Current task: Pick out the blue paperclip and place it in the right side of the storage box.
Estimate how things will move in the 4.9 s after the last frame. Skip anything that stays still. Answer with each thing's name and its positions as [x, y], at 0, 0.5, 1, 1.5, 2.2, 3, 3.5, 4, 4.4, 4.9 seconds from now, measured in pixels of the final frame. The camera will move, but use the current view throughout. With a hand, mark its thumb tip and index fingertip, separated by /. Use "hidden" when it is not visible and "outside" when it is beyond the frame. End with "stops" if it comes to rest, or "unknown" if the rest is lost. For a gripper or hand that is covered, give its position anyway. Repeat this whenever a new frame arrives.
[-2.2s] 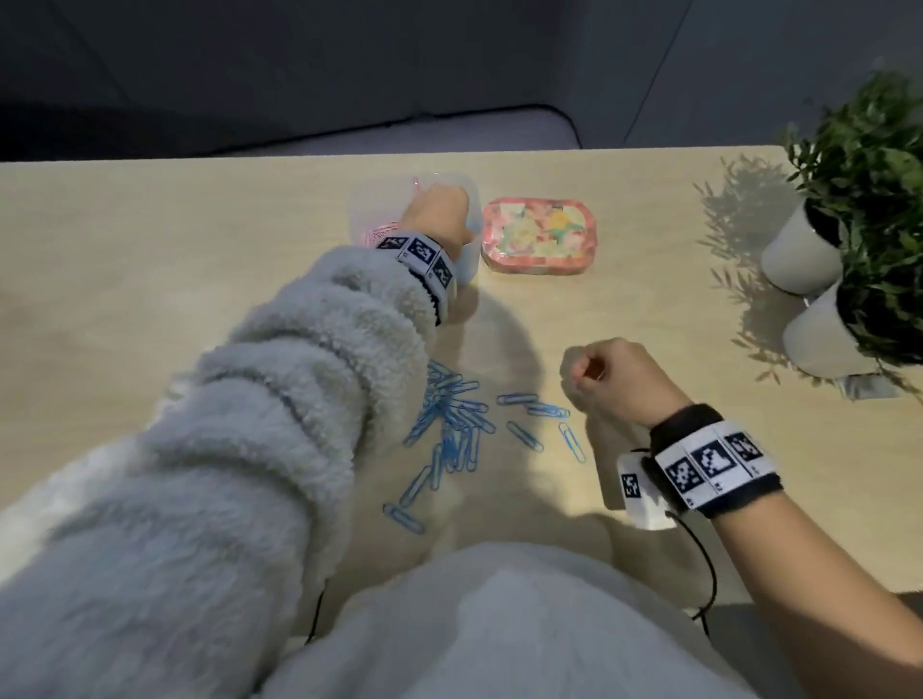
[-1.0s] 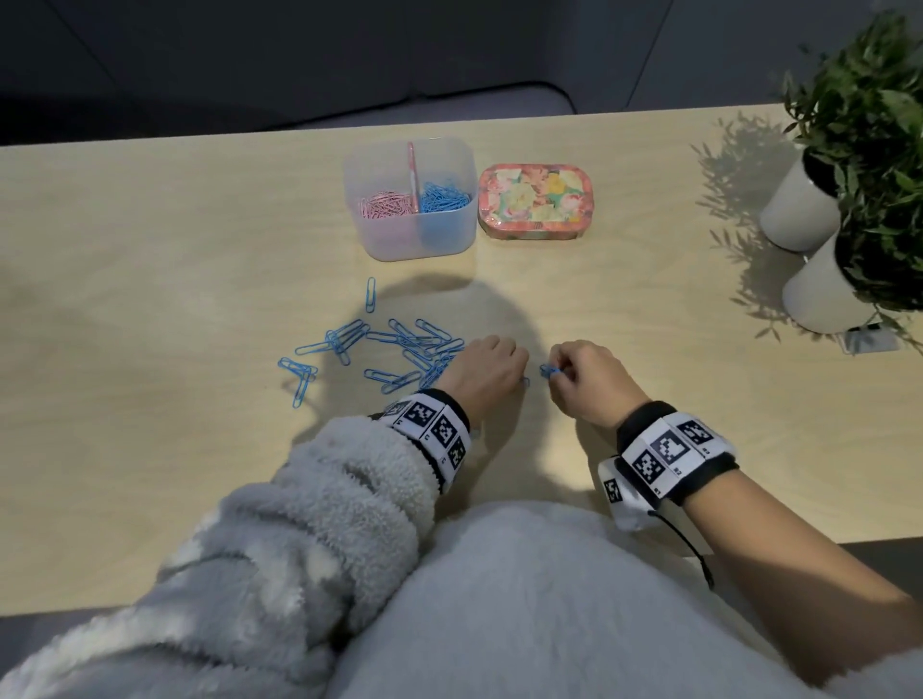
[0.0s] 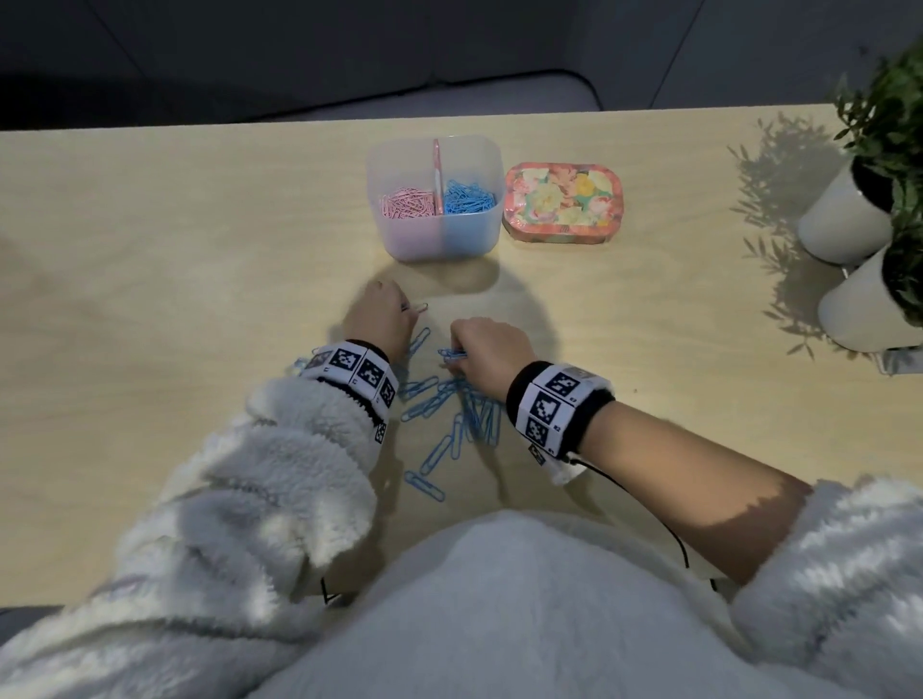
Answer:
bunch of blue paperclips: [453, 355] [522, 323] [476, 147] hidden hidden hidden hidden hidden hidden hidden
bunch of blue paperclips: hidden hidden hidden hidden [419, 374] [417, 393] [470, 294] hidden hidden hidden
bunch of blue paperclips: [315, 379] [315, 379] [315, 379] [315, 379] [374, 401] [405, 396] [404, 388] [435, 298] hidden hidden
left hand: [413, 308]/[400, 305] [478, 168]/[465, 156] [396, 307]/[397, 309] [308, 419]/[284, 374] [361, 396]/[367, 371] [404, 399]/[408, 391] [400, 393]/[403, 378] [429, 304]/[431, 291] [477, 167]/[469, 155] [437, 297]/[444, 283]
right hand: [451, 355]/[462, 345] [510, 320]/[512, 334] [464, 160]/[474, 160] [415, 192]/[396, 195] [425, 358]/[402, 326] [472, 430]/[458, 415] [475, 289]/[467, 288] [466, 160]/[472, 165] [550, 206]/[525, 216] [570, 339]/[555, 341]

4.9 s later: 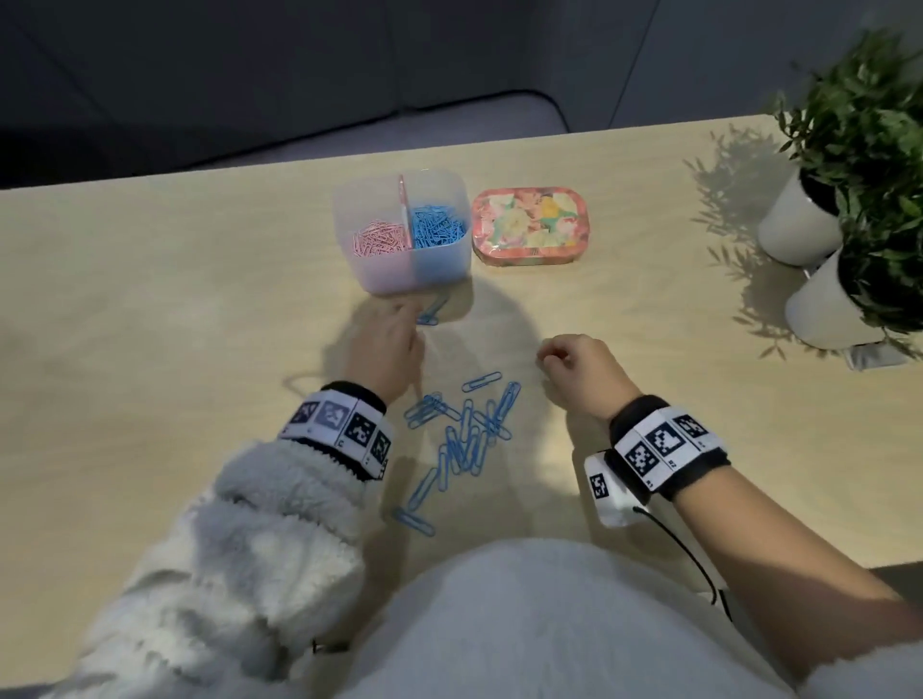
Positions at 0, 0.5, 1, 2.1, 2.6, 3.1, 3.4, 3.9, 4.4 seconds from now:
bunch of blue paperclips: [499, 408] [499, 408] [473, 403] [490, 374] [435, 209] hidden hidden hidden hidden
bunch of blue paperclips: [430, 411] [437, 411] [443, 412] [421, 405] [409, 366] [423, 171] hidden hidden hidden
bunch of blue paperclips: hidden hidden hidden [420, 502] [420, 502] [420, 502] [420, 502] [419, 503] [432, 479]
bunch of blue paperclips: hidden hidden hidden [530, 462] [530, 462] [530, 462] [530, 462] [521, 457] [540, 406]
left hand: [412, 330]/[419, 314] [480, 435]/[468, 375] [457, 437]/[444, 389] [439, 416]/[434, 410] [429, 370]/[425, 364] [444, 187]/[442, 179] [458, 213]/[456, 192] [425, 543]/[420, 483] [431, 500]/[425, 494]
right hand: [548, 360]/[534, 363] [513, 396]/[504, 383] [469, 429]/[458, 380] [495, 377]/[494, 376] [442, 213]/[458, 204] [507, 236]/[480, 246] [566, 373]/[549, 383] [522, 468]/[525, 453] [539, 413]/[529, 415]

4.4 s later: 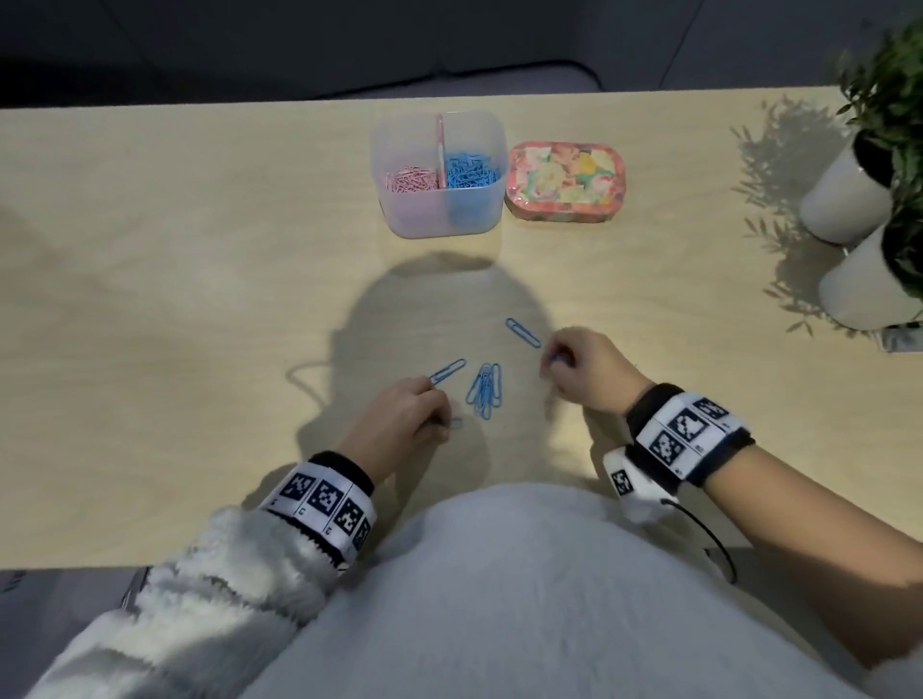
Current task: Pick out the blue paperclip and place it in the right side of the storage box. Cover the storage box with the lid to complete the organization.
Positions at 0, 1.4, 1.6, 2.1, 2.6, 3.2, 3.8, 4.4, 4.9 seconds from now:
translucent divided storage box: [440, 174] [440, 174] [440, 174] [451, 170] [443, 187] [451, 218] [455, 215] [454, 235] [454, 235]
pink floral lid: [565, 180] [565, 180] [565, 180] [565, 180] [565, 180] [565, 180] [559, 179] [457, 162] [457, 191]
bunch of blue paperclips: [446, 418] [461, 320] hidden hidden hidden hidden hidden hidden hidden
bunch of blue paperclips: [558, 356] [508, 411] [524, 398] [489, 359] [457, 322] hidden hidden hidden hidden
left hand: [443, 437]/[438, 433] [459, 318]/[450, 318] [471, 193]/[470, 188] [435, 125]/[440, 112] [388, 185]/[388, 144] [392, 214]/[390, 179] [397, 194]/[393, 175] [361, 154]/[400, 172] [396, 169]/[407, 158]
right hand: [556, 364]/[546, 367] [516, 401]/[511, 392] [530, 394]/[525, 391] [512, 263]/[513, 297] [448, 330]/[468, 333] [471, 190]/[475, 200] [562, 184]/[617, 187] [510, 135]/[508, 105] [485, 157]/[506, 138]

